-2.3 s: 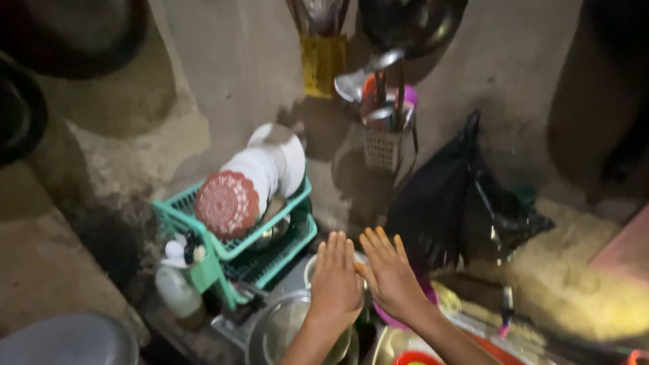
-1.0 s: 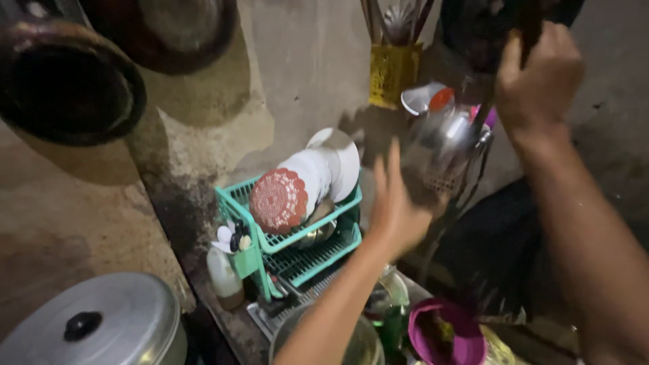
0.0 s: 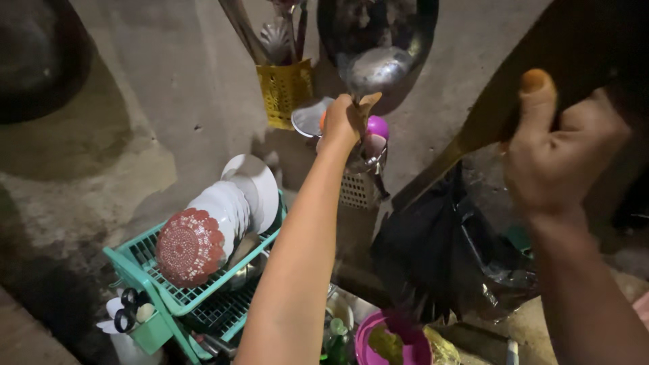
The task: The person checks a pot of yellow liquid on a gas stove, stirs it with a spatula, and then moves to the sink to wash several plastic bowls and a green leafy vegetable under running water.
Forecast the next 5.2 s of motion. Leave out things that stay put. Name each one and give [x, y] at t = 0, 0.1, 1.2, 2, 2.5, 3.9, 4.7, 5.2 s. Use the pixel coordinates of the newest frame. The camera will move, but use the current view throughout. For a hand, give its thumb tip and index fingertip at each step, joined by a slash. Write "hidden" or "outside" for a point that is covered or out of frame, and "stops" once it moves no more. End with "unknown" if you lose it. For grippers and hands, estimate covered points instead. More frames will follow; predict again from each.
wooden spatula: [497, 106] [488, 112] [422, 160] [364, 232] [251, 352] outside outside outside
metal ladle: [378, 71] [379, 69] [382, 82] [374, 107] hidden hidden hidden hidden
left hand: [374, 97]/[352, 108] [374, 102]/[356, 115] [364, 107]/[365, 107] [369, 286]/[356, 265] outside outside unknown
right hand: [530, 94]/[535, 144] [516, 94]/[525, 146] [431, 131]/[435, 132] [375, 209]/[370, 219] outside outside outside outside

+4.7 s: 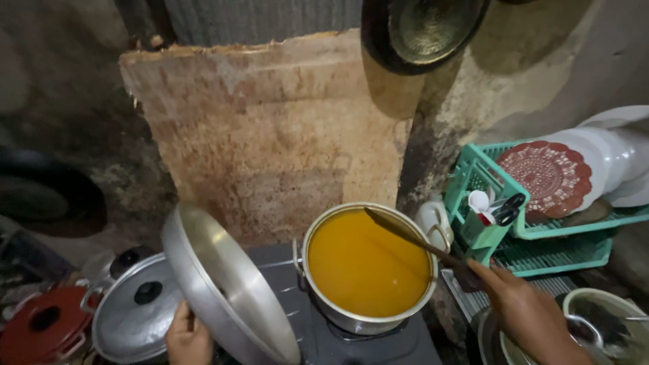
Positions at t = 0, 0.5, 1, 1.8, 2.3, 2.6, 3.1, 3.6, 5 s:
wooden spatula: [426, 246] [414, 233] [405, 241] [474, 275] outside [597, 329] [490, 260] [412, 271] [399, 283]
large aluminum pot lid with black knob: [228, 289] [269, 302] [272, 298] [295, 288] [302, 283] [298, 284] [275, 308] [264, 305] [265, 295]
left hand: [209, 306]/[207, 291] [249, 317]/[243, 305] [252, 314]/[245, 300] [270, 296]/[263, 282] [274, 288]/[269, 274] [271, 294]/[265, 279] [256, 311]/[248, 299] [248, 299]/[243, 288] [306, 237]/[312, 244]
right hand: [495, 296]/[473, 257] [453, 270]/[447, 245] [440, 267]/[433, 251] [523, 325]/[512, 305] outside outside [539, 328]/[537, 313] [458, 325]/[455, 309] [450, 338]/[449, 317]

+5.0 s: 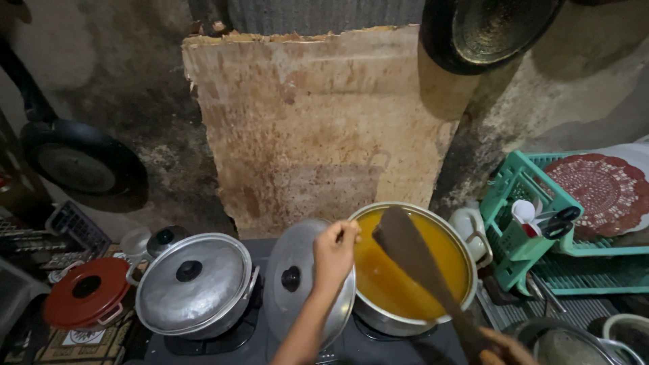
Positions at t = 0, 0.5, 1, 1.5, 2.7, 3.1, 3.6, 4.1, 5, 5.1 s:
wooden spatula: [434, 282] [448, 244] [440, 244] [453, 284] [433, 254] [462, 268] [459, 264] [459, 280] [419, 293] [418, 284]
left hand: [355, 226]/[359, 233] [349, 316]/[349, 310] [367, 345]/[359, 344] [361, 330]/[362, 326] [350, 337]/[348, 315] [355, 336]/[352, 317] [358, 336]/[357, 319] [358, 336]/[357, 319] [356, 337]/[355, 322] [355, 338]/[354, 323]
right hand: [486, 342]/[486, 321] [517, 287]/[493, 255] [455, 249]/[456, 252] [472, 287]/[472, 287] [447, 260]/[448, 263] [493, 278]/[480, 267] [474, 281]/[470, 264] [482, 294]/[472, 284] [441, 303]/[430, 287] [441, 293]/[431, 280]

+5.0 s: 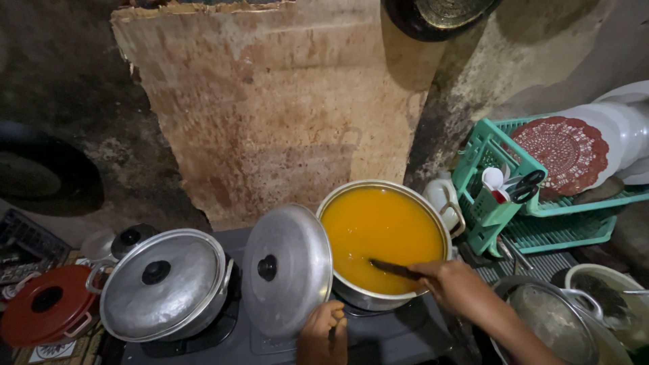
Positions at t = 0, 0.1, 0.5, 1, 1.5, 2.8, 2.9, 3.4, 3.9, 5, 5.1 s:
wooden spatula: [401, 271] [399, 262] [425, 242] [448, 259] [413, 285] [447, 255] [444, 261] [404, 281] [396, 242] [414, 275] [404, 269]
left hand: [341, 320]/[339, 305] [341, 320]/[339, 306] [339, 320]/[337, 308] [347, 319]/[342, 319] [346, 318]/[344, 312] [343, 320]/[339, 312] [344, 321]/[340, 313] [346, 324]/[342, 314] [342, 325]/[338, 314] [354, 321]/[351, 319] [356, 321]/[354, 321]
right hand: [422, 279]/[411, 264] [422, 270]/[411, 257] [446, 252]/[435, 237] [471, 270]/[461, 258] [441, 299]/[429, 282] [464, 263]/[454, 253] [467, 272]/[453, 260] [428, 292]/[417, 275] [421, 255]/[411, 240] [441, 284]/[430, 267] [428, 277]/[418, 261]

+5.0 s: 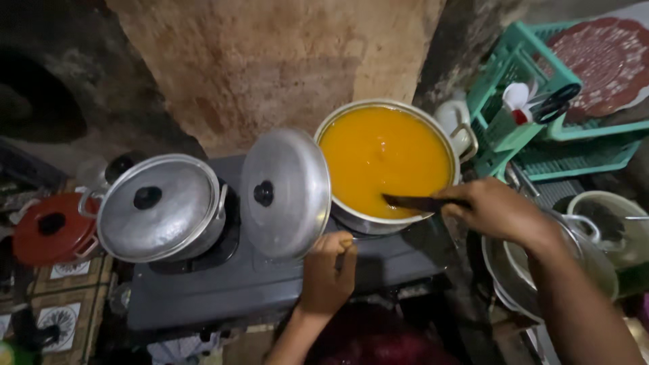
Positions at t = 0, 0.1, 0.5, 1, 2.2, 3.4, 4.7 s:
wooden spatula: [418, 204] [408, 197] [414, 173] [452, 184] [421, 173] [400, 196] [425, 214]
left hand: [352, 246]/[350, 244] [354, 247]/[353, 246] [335, 240]/[338, 229] [341, 240]/[337, 227] [337, 248]/[332, 232] stops
right hand: [446, 212]/[436, 196] [434, 205]/[424, 190] [437, 184]/[432, 171] [469, 195]/[461, 183] [449, 186]/[434, 169] [420, 203]/[412, 189] [449, 221]/[436, 203]

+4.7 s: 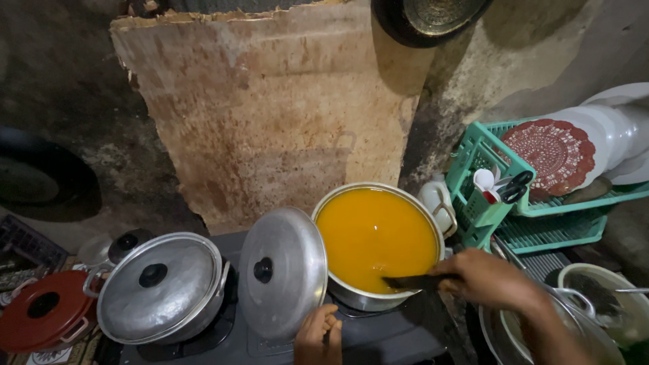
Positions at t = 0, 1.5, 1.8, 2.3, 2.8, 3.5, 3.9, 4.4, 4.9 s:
wooden spatula: [416, 282] [412, 286] [395, 279] [407, 244] [410, 246] [450, 243] [485, 246] [498, 254] [498, 255]
large aluminum pot lid with black knob: [281, 273] [282, 273] [281, 274] [280, 265] [285, 255] [317, 233] [370, 226] [378, 228] [379, 229]
left hand: [337, 324]/[332, 309] [267, 277]/[259, 262] [264, 272]/[260, 257] [261, 258]/[259, 246] [270, 245]/[267, 231] [311, 223]/[318, 207] [369, 214]/[380, 202] [387, 216]/[396, 208] [385, 218]/[394, 208]
right hand: [439, 287]/[424, 270] [439, 296]/[425, 279] [433, 300]/[423, 277] [462, 305]/[460, 278] [465, 309]/[463, 282] [512, 309]/[497, 293] [539, 319]/[527, 304] [554, 333]/[544, 316] [552, 337]/[541, 321]

